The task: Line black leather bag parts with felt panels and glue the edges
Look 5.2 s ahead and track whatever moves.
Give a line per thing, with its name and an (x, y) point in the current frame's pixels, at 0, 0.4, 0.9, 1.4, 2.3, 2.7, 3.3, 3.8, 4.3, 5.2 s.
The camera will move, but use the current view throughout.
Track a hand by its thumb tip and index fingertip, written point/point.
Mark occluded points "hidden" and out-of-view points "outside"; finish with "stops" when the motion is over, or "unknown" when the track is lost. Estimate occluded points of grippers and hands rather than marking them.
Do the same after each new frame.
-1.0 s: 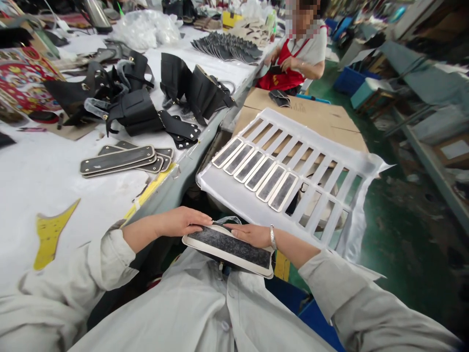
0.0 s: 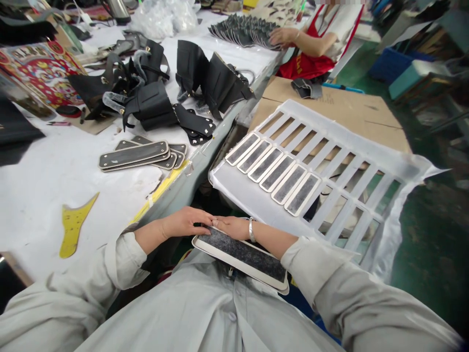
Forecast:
left hand: (209, 233)/(215, 228) (213, 235)/(216, 230) (253, 281)/(255, 274) (261, 280)/(258, 282) (240, 277)/(243, 275) (256, 279)/(254, 281) (256, 273)/(257, 278) (238, 273)/(236, 269) (227, 261)/(224, 265) (212, 246)/(211, 250)
right hand: (210, 222)/(202, 220) (248, 241)/(236, 231) (285, 289)/(281, 272) (284, 292)/(278, 293) (268, 298)/(266, 282) (280, 293)/(274, 294) (279, 288)/(281, 274) (270, 305)/(263, 279) (241, 282)/(241, 263) (219, 273)/(220, 253)

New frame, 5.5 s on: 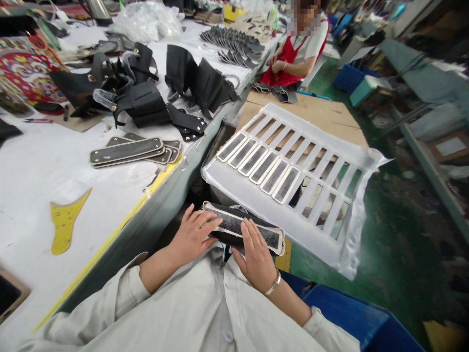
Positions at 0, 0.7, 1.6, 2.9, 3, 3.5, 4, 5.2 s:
black leather bag with grey felt base panel: (242, 229) (244, 231) (242, 228) (237, 231) (229, 225) (240, 237) (257, 246) (240, 229)
yellow forked plastic scraper: (64, 220) (64, 220) (64, 220) (64, 220) (64, 220) (73, 233) (201, 237) (303, 245)
left hand: (217, 237)/(222, 223) (223, 230)/(223, 231) (202, 220)/(201, 202) (217, 222)/(224, 212) (215, 222)/(224, 211) (112, 255)/(91, 232) (173, 288)/(198, 284) (271, 263)/(292, 243)
right hand: (234, 247)/(238, 225) (234, 256)/(227, 239) (210, 238)/(205, 221) (221, 231)/(227, 213) (219, 230)/(225, 211) (189, 262)/(190, 231) (214, 245)/(198, 254) (306, 234)/(300, 247)

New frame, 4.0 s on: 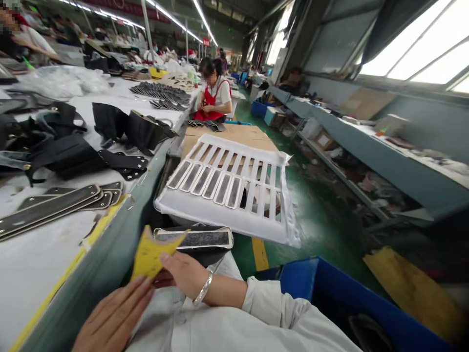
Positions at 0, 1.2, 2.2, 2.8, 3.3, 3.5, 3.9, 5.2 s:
yellow forked plastic scraper: (150, 257) (246, 231) (236, 234) (236, 231) (235, 232) (234, 235) (236, 237) (248, 244)
left hand: (125, 316)/(148, 294) (224, 256)/(235, 232) (230, 250)/(235, 237) (231, 247)/(234, 237) (230, 248)/(223, 213) (230, 251)/(224, 215) (231, 252)/(225, 218) (228, 253)/(223, 228)
right hand: (157, 253)/(144, 268) (245, 222)/(245, 235) (235, 220)/(239, 231) (232, 218)/(237, 225) (232, 220)/(236, 227) (231, 220)/(236, 229) (231, 221)/(236, 230) (239, 231)/(246, 244)

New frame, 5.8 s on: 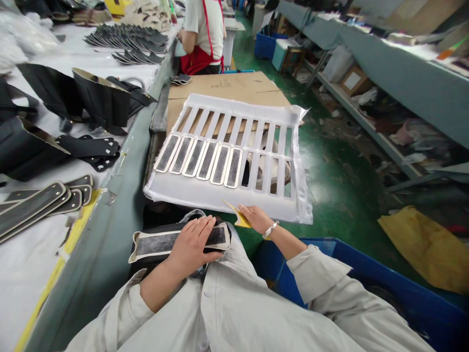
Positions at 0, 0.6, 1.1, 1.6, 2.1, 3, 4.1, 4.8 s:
black leather bag with grey felt base panel: (174, 243) (190, 246) (194, 241) (192, 243) (179, 244) (188, 240) (174, 240) (183, 243)
yellow forked plastic scraper: (242, 219) (236, 219) (229, 218) (224, 221) (228, 237) hidden (149, 225) (150, 228)
left hand: (220, 253)/(215, 220) (220, 227)/(225, 229) (212, 224)/(221, 226) (211, 227)/(217, 228) (119, 242)/(126, 234) (133, 240)/(144, 228) (101, 237)/(138, 221) (124, 239)/(140, 230)
right hand: (236, 205)/(247, 221) (222, 235)/(226, 217) (220, 228)/(224, 215) (212, 232)/(221, 222) (212, 242)/(221, 231) unknown

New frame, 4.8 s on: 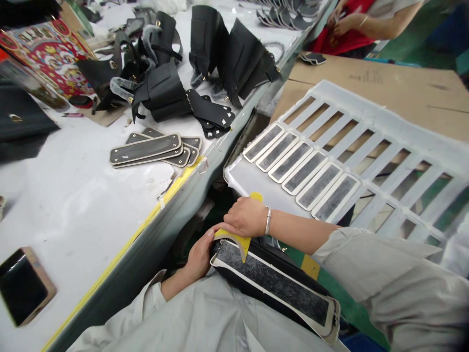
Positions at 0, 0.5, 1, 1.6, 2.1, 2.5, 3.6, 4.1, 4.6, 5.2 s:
black leather bag with grey felt base panel: (273, 285) (276, 283) (271, 282) (262, 277) (265, 269) (265, 267) hidden hidden hidden (264, 276)
yellow forked plastic scraper: (240, 236) (248, 247) (252, 249) outside (226, 302) (203, 284) (204, 252) (209, 252) (221, 257) (220, 284)
left hand: (212, 229)/(224, 224) (224, 234)/(232, 223) (229, 231)/(237, 229) (219, 277)/(229, 231) (223, 253)/(227, 227) (224, 247)/(227, 225) unknown
right hand: (219, 227)/(232, 223) (227, 228)/(237, 231) (232, 229)/(246, 235) outside/(281, 344) (219, 284)/(219, 291) (200, 261)/(191, 277) (208, 237)/(192, 253) (213, 241)/(195, 255) (223, 244)/(206, 258) (219, 263)/(210, 272)

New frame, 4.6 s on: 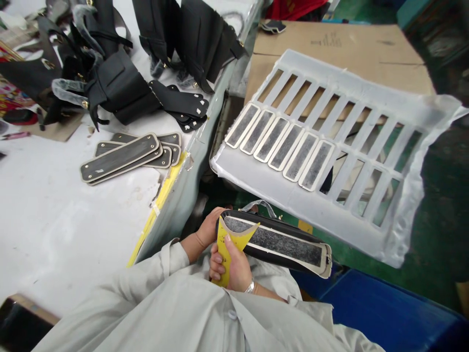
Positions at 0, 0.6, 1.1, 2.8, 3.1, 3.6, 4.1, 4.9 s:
black leather bag with grey felt base panel: hidden (271, 250) (270, 253) (258, 253) (259, 249) stops
yellow forked plastic scraper: (229, 244) (234, 268) (240, 237) hidden (219, 195) (221, 202) (211, 217) (212, 222)
right hand: (228, 232)/(214, 249) (229, 250)/(222, 261) (232, 228)/(225, 231) unknown

